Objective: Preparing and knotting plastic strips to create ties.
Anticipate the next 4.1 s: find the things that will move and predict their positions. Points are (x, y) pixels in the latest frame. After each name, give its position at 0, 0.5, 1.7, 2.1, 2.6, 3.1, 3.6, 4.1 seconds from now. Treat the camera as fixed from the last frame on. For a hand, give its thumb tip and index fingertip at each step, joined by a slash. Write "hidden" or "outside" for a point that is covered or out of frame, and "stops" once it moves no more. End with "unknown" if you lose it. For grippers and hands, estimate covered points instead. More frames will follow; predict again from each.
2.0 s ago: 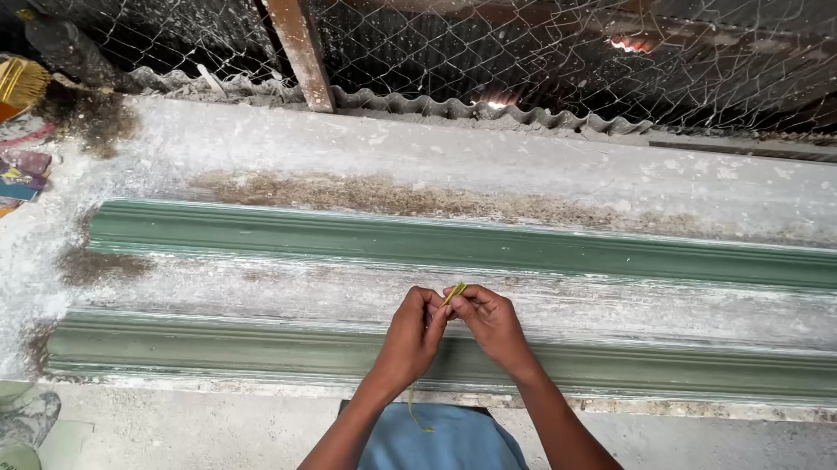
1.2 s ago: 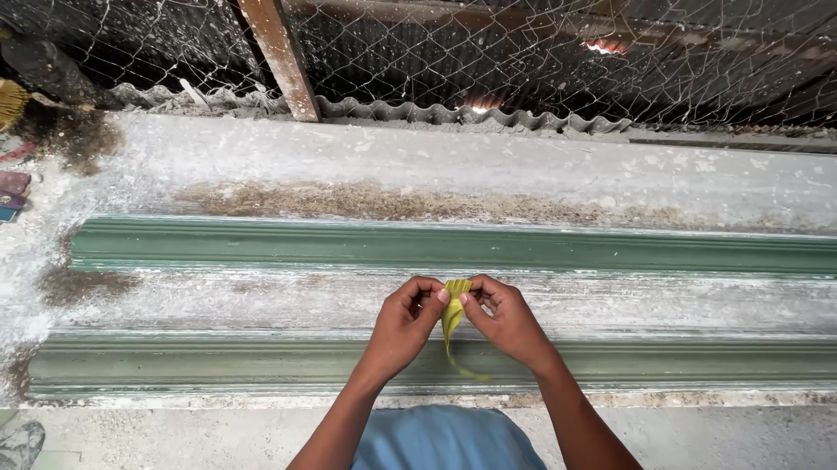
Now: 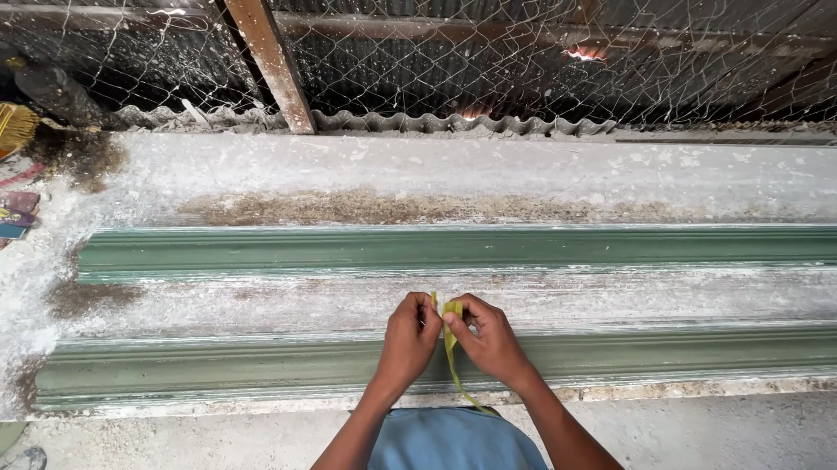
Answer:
yellow plastic strip: (451, 333) (663, 287) (443, 318) (447, 315) (448, 316) (665, 287) (464, 308) (447, 312)
thin yellow plastic strip: hidden (369, 317) (350, 276) stops
thin yellow plastic strip: hidden hidden hidden hidden hidden (380, 303) (357, 275) (357, 275)
left hand: (435, 312)/(434, 310) (335, 296)/(336, 299) (434, 308)/(439, 309) (438, 305)/(441, 307) (437, 306)/(439, 308) (343, 288)/(345, 289) (387, 286)/(386, 270) (444, 301)/(448, 298)
right hand: (447, 320)/(445, 318) (721, 280)/(714, 274) (446, 306)/(443, 300) (445, 304)/(444, 302) (445, 304)/(442, 307) (741, 264)/(732, 267) (477, 297)/(474, 282) (452, 303)/(452, 294)

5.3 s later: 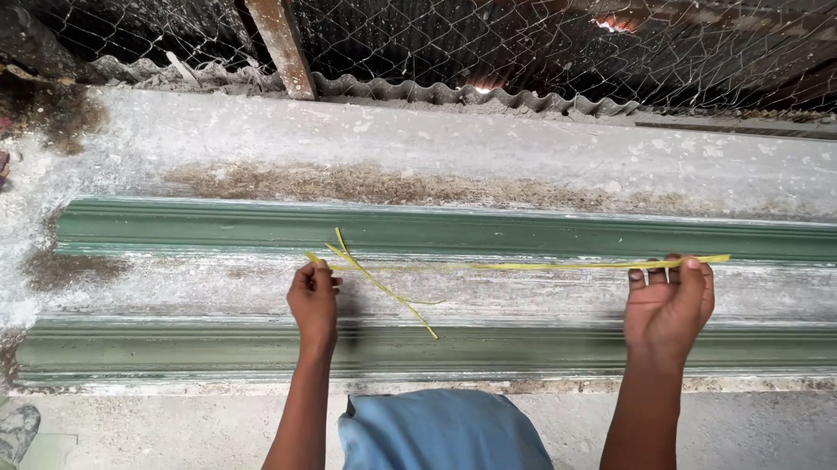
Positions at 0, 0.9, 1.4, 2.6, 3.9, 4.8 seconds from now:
yellow plastic strip: (628, 265) (468, 305) (453, 335) (471, 310) (438, 285) (389, 327)
thin yellow plastic strip: (360, 269) (334, 276) stops
left hand: (323, 265)/(328, 267) (487, 337)/(470, 292) (423, 281)/(423, 281) (438, 308)/(457, 282) (410, 312)/(419, 312) (372, 360)/(375, 363)
right hand: (691, 262)/(688, 261) (488, 256)/(485, 259) (474, 276)/(474, 278) (452, 306)/(450, 321) (420, 299)/(407, 291) (407, 369)/(409, 368)

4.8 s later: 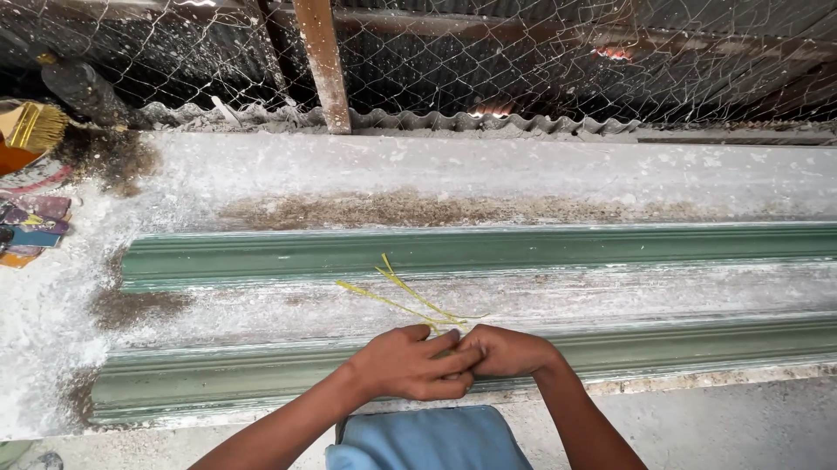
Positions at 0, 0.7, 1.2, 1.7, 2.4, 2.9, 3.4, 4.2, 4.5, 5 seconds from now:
yellow plastic strip: (460, 339) (426, 319) (436, 311) (427, 306) (423, 305) (418, 300) (424, 300) (424, 303) (437, 303) (425, 303)
left hand: (458, 371)/(464, 373) (424, 316)/(428, 321) (433, 301)/(436, 305) (420, 298)/(431, 301) (420, 310)/(425, 313) (414, 304)/(419, 302) (421, 301)/(422, 306) (428, 309)/(433, 302) (427, 315)/(430, 312) (416, 313)/(422, 319)
right hand: (474, 379)/(477, 378) (432, 318)/(434, 315) (439, 308)/(449, 301) (432, 307)/(440, 306) (428, 305)/(427, 299) (421, 316)/(417, 301) (425, 305)/(424, 300) (434, 304)/(431, 298) (453, 297)/(452, 290) (427, 317)/(427, 316)

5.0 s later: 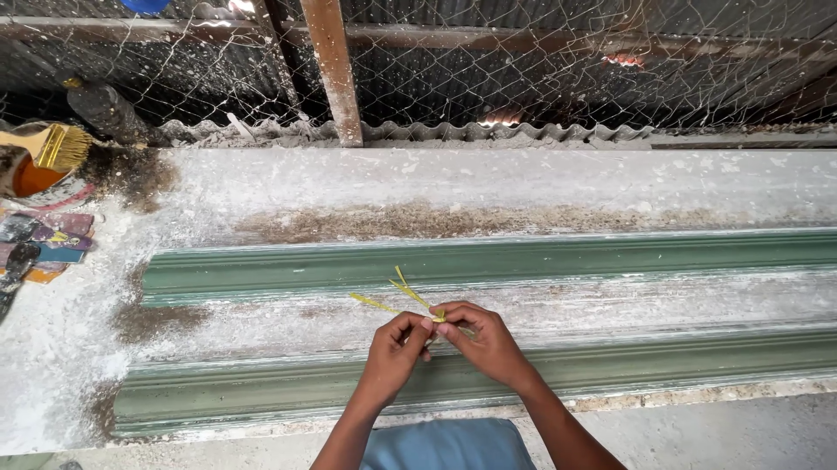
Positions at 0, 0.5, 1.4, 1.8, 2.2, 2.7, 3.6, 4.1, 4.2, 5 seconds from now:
yellow plastic strip: (438, 317) (458, 343) (443, 317) (449, 318) (463, 321) (442, 317) (445, 324) (453, 329) (449, 327) (452, 337)
left hand: (429, 327)/(435, 334) (416, 342)/(417, 365) (427, 314)/(436, 304) (422, 334)/(436, 341) (454, 350)/(456, 355) (400, 314)/(421, 320) (411, 323)/(426, 326) (453, 360)/(454, 365) (444, 341)/(443, 343) (456, 374)/(453, 380)
right hand: (440, 332)/(441, 331) (490, 332)/(487, 347) (462, 338)/(475, 335) (473, 304)/(479, 302) (478, 306)/(483, 306) (472, 320)/(478, 320) (477, 322)/(489, 319) (478, 321)/(487, 315) (474, 326)/(483, 322) (477, 320)/(480, 319)

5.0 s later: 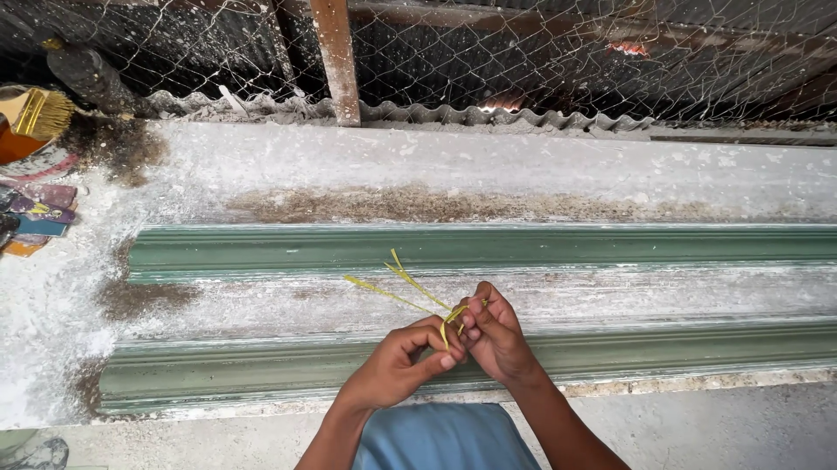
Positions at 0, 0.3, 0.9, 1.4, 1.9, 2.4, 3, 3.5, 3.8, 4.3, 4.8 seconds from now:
yellow plastic strip: (450, 322) (435, 325) (457, 321) (457, 310) (508, 316) (535, 296) (574, 304) stops
thin yellow plastic strip: (429, 295) (429, 295) (429, 295) (429, 295) (429, 295) (442, 308) (554, 334) (574, 345) (573, 347) (576, 329) (554, 329)
left hand: (452, 359)/(449, 365) (425, 299)/(412, 305) (436, 325)/(458, 344) (445, 312)/(439, 318) (488, 337)/(471, 320) (470, 339)/(480, 331) (586, 356)/(584, 354) (562, 347)/(561, 343) (550, 326)/(554, 326) (575, 317)/(568, 308) (570, 314)/(562, 290)
right hand: (474, 307)/(477, 305) (449, 352)/(464, 344) (486, 302)/(487, 309) (470, 320)/(475, 320) (516, 306)/(516, 309) (544, 276)/(544, 266) (534, 308)/(503, 328) (579, 280)/(568, 292) (604, 279)/(595, 282) (572, 306)/(549, 302) (556, 301)/(536, 303)

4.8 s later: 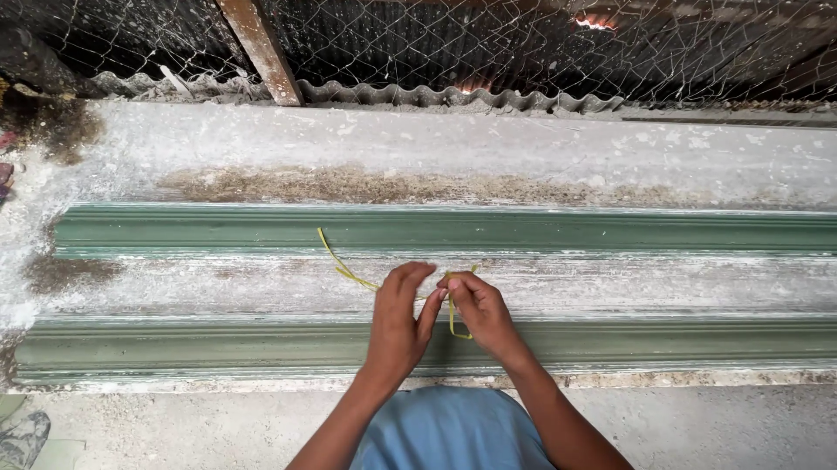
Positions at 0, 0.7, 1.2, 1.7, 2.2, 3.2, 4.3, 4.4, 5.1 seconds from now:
thin yellow plastic strip: (452, 311) (470, 282) (471, 266) (447, 283) (477, 336) (444, 320) (442, 303) (444, 307) (441, 295)
left hand: (445, 291)/(437, 266) (424, 292)/(428, 293) (450, 310)/(453, 308) (453, 332)/(464, 317) (463, 358)/(471, 354) (439, 308)/(442, 310) (435, 308)/(444, 308) (438, 312)/(445, 317) (440, 301)/(442, 302)
right hand: (453, 281)/(437, 283) (489, 285)/(481, 290) (452, 291)/(436, 287) (457, 314)/(440, 298) (477, 354)/(461, 353) (442, 318)/(455, 303) (449, 297)/(445, 293) (449, 298)/(445, 294) (446, 303)/(444, 299)

